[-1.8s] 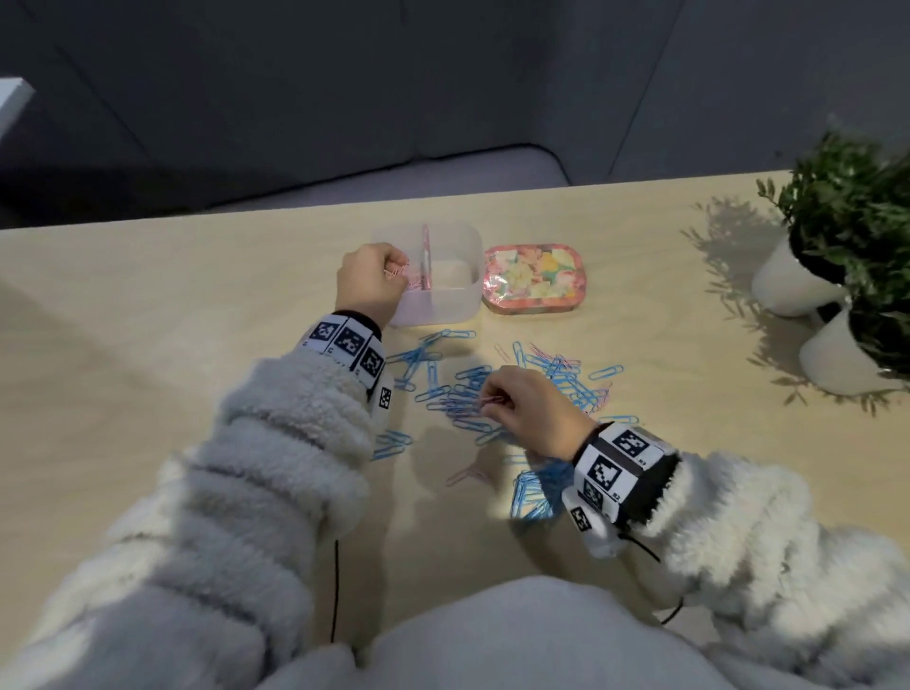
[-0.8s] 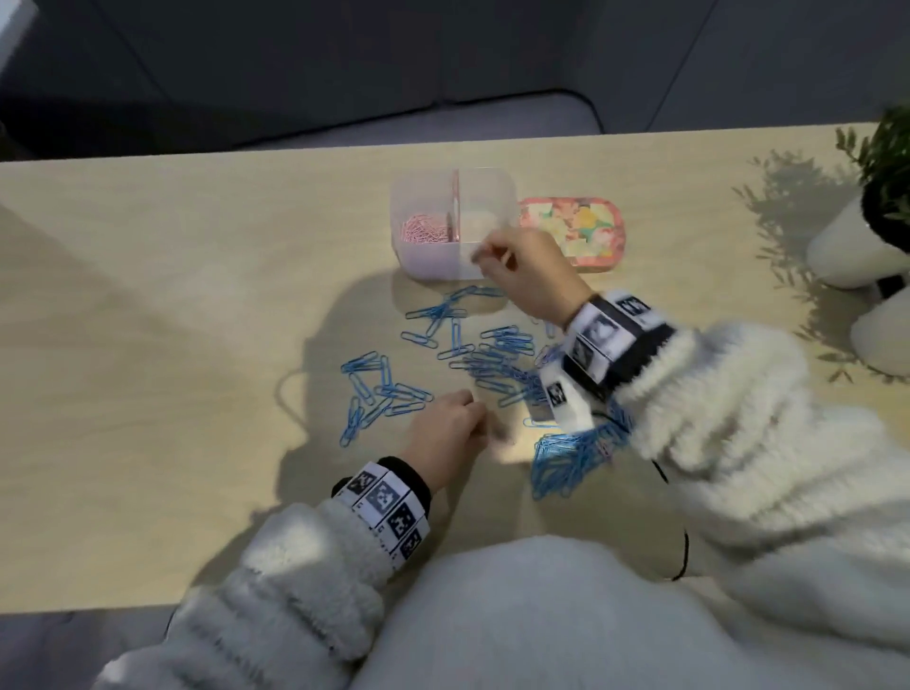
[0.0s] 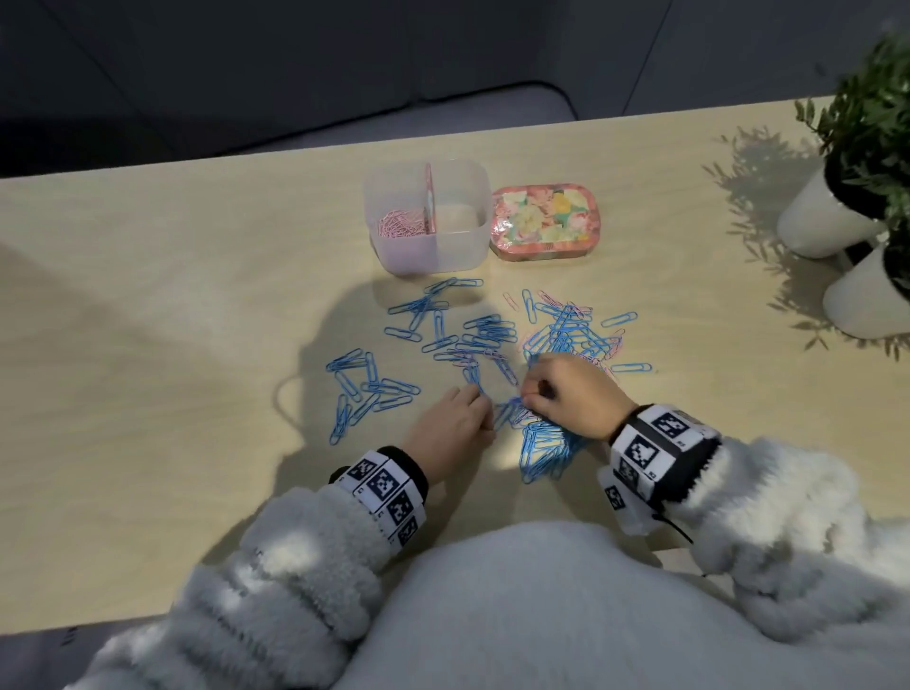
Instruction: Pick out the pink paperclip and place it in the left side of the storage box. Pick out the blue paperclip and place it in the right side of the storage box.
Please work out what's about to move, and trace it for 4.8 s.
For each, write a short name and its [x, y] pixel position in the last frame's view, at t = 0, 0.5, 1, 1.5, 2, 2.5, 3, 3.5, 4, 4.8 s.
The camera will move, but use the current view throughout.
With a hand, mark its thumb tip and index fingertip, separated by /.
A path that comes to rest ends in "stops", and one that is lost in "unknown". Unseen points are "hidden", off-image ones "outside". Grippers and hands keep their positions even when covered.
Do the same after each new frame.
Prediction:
pink paperclip: [488, 425] [458, 353] hidden hidden hidden hidden hidden hidden hidden hidden
left hand: [490, 431]/[484, 425] [453, 343]/[464, 352] [509, 295]/[507, 291] [474, 247]/[465, 252] [405, 218]/[419, 205] [527, 331]/[516, 322] [507, 325]/[503, 315] [518, 319]/[523, 319] [521, 329]/[516, 329] [445, 221]/[451, 219]
right hand: [528, 400]/[532, 406] [545, 301]/[545, 308] [615, 288]/[609, 303] [582, 288]/[586, 306] [585, 319]/[582, 314] [607, 285]/[606, 297] [545, 333]/[546, 332] [611, 358]/[602, 359] [615, 349]/[606, 330] [625, 345]/[630, 339]

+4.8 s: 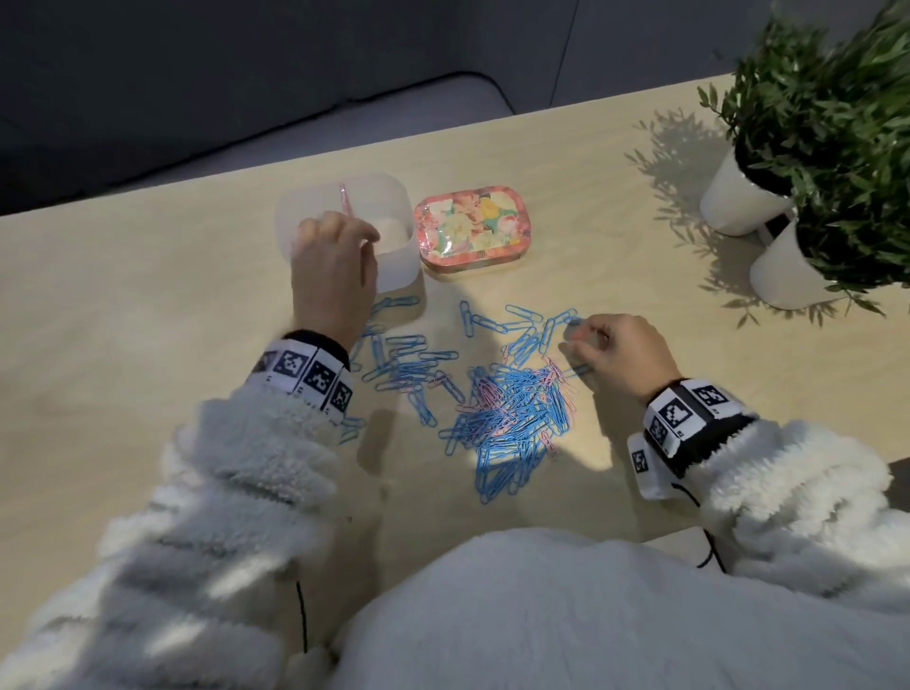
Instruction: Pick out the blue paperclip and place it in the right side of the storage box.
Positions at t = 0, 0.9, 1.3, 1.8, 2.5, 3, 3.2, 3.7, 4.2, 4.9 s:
small bunch of pink paperclips: hidden hidden [505, 306] [325, 228] hidden hidden hidden hidden hidden hidden
left hand: [362, 246]/[370, 242] [459, 353]/[458, 348] [317, 223]/[328, 233] [308, 331]/[327, 323] [393, 387]/[393, 380] [359, 398]/[359, 394] [378, 397]/[375, 392] [381, 378]/[383, 369] [406, 389]/[401, 393] [390, 388]/[387, 388]
right hand: [567, 347]/[572, 340] [536, 310]/[550, 319] [494, 291]/[493, 298] [318, 202]/[308, 212] [417, 375]/[414, 366] [462, 325]/[454, 326] [476, 341]/[464, 352] [443, 391]/[433, 389] [456, 393]/[458, 392] [461, 392]/[493, 373]

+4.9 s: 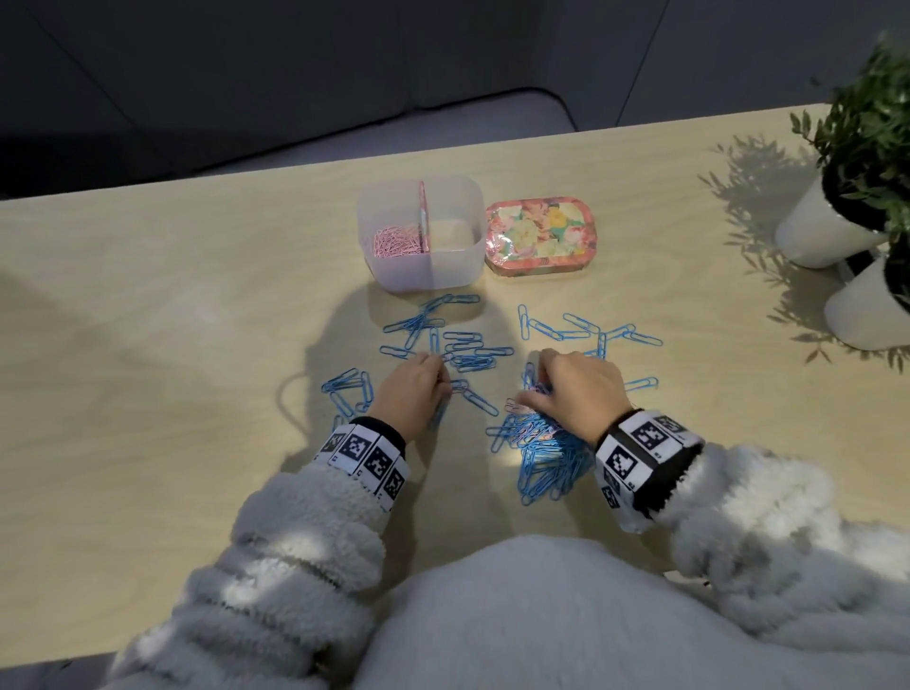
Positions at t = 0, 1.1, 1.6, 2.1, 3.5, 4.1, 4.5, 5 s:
left hand: [444, 380]/[440, 380] [437, 364]/[447, 370] [444, 376]/[439, 379] [497, 363]/[500, 380] [380, 236]/[377, 244] [451, 324]/[457, 323] [432, 316]/[439, 306] [522, 396]/[517, 397]
right hand: [513, 392]/[546, 377] [579, 352]/[567, 360] [542, 354]/[545, 352] [565, 349]/[551, 338] [401, 176]/[386, 199] [534, 371]/[545, 374] [556, 349]/[548, 351] [577, 393]/[568, 385]

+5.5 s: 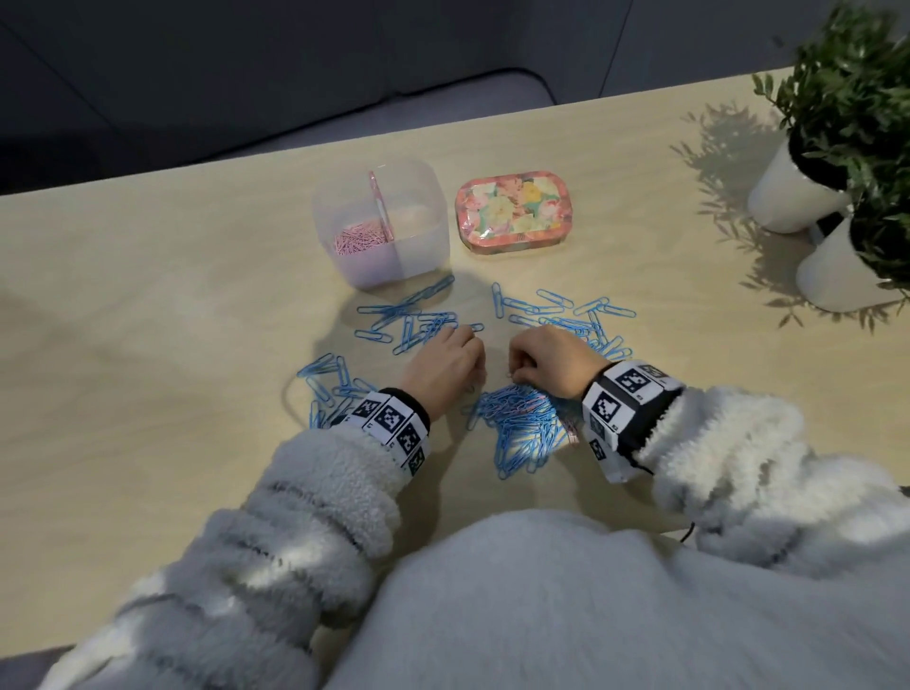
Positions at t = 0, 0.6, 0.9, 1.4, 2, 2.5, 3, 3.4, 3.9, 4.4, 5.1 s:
left hand: [473, 369]/[473, 367] [483, 406]/[476, 400] [433, 386]/[439, 384] [498, 379]/[489, 370] [489, 376]/[483, 374] [464, 368]/[468, 380] [473, 392]/[463, 395] [459, 385]/[453, 386] [470, 392]/[465, 387] [453, 378]/[463, 380] [529, 423]/[525, 402]
right hand: [519, 380]/[517, 376] [531, 389]/[529, 383] [543, 359]/[544, 359] [551, 353]/[547, 356] [569, 320]/[566, 325] [548, 375]/[558, 382] [605, 338]/[596, 345] [567, 348]/[565, 353] [535, 376]/[542, 390] [518, 385]/[523, 385] [583, 370]/[603, 397]

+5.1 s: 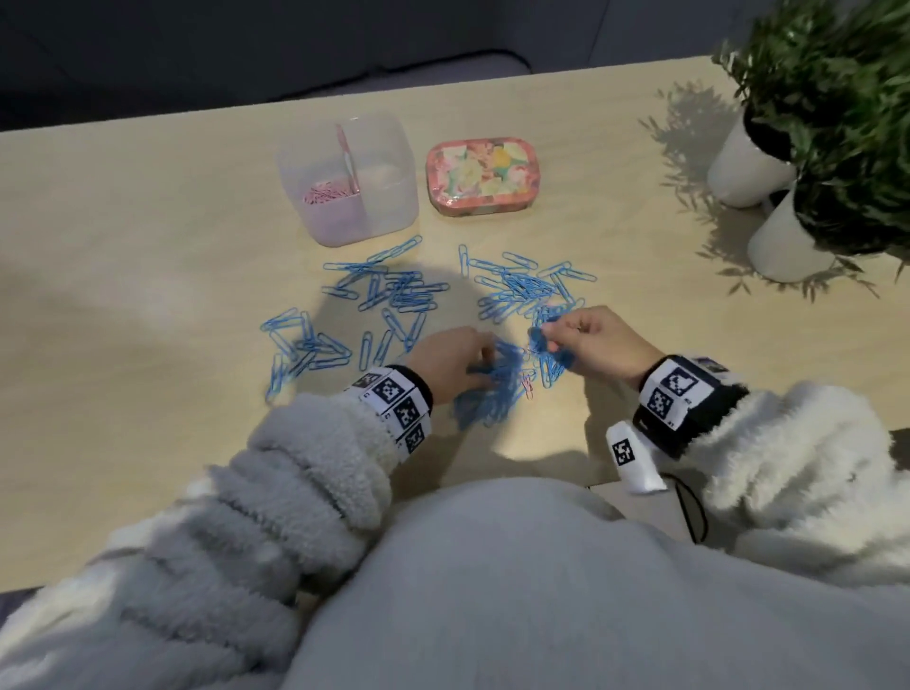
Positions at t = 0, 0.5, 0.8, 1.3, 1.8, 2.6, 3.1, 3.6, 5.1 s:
small bunch of pink paperclips: hidden hidden [577, 313] [556, 320] [520, 224] hidden hidden hidden hidden
left hand: [489, 377]/[487, 358] [508, 382]/[510, 359] [493, 347]/[490, 337] [510, 350]/[498, 329] [502, 325]/[493, 329] [331, 155]/[335, 162] [402, 204]/[415, 196] [526, 376]/[522, 378] [499, 292]/[509, 297]
right hand: [543, 326]/[559, 350] [536, 363]/[547, 371] [570, 321]/[585, 327] [530, 340]/[530, 326] [508, 199]/[498, 209] [438, 147]/[413, 147] [612, 349]/[609, 350] [571, 375]/[574, 356] [564, 363]/[568, 352]

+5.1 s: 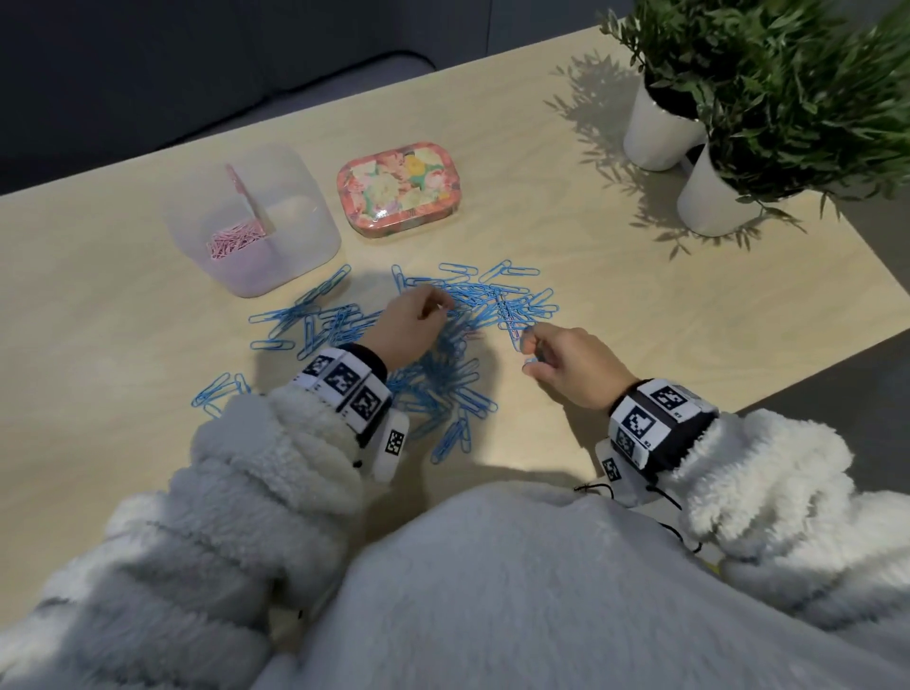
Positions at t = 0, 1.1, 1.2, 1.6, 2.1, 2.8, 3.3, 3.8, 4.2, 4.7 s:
left hand: [442, 309]/[453, 311] [461, 311]/[470, 306] [454, 317]/[474, 314] [495, 336]/[497, 332] [469, 317]/[466, 319] [492, 347]/[484, 342] [460, 270]/[459, 283] [458, 286]/[460, 284] [455, 316]/[458, 311] [387, 248]/[390, 255]
right hand: [525, 366]/[526, 354] [521, 323]/[525, 320] [535, 308]/[539, 310] [517, 329]/[523, 324] [544, 321]/[556, 320] [560, 313]/[573, 315] [515, 334]/[522, 338] [535, 271]/[527, 274] [531, 295]/[541, 293] [489, 311]/[497, 311]

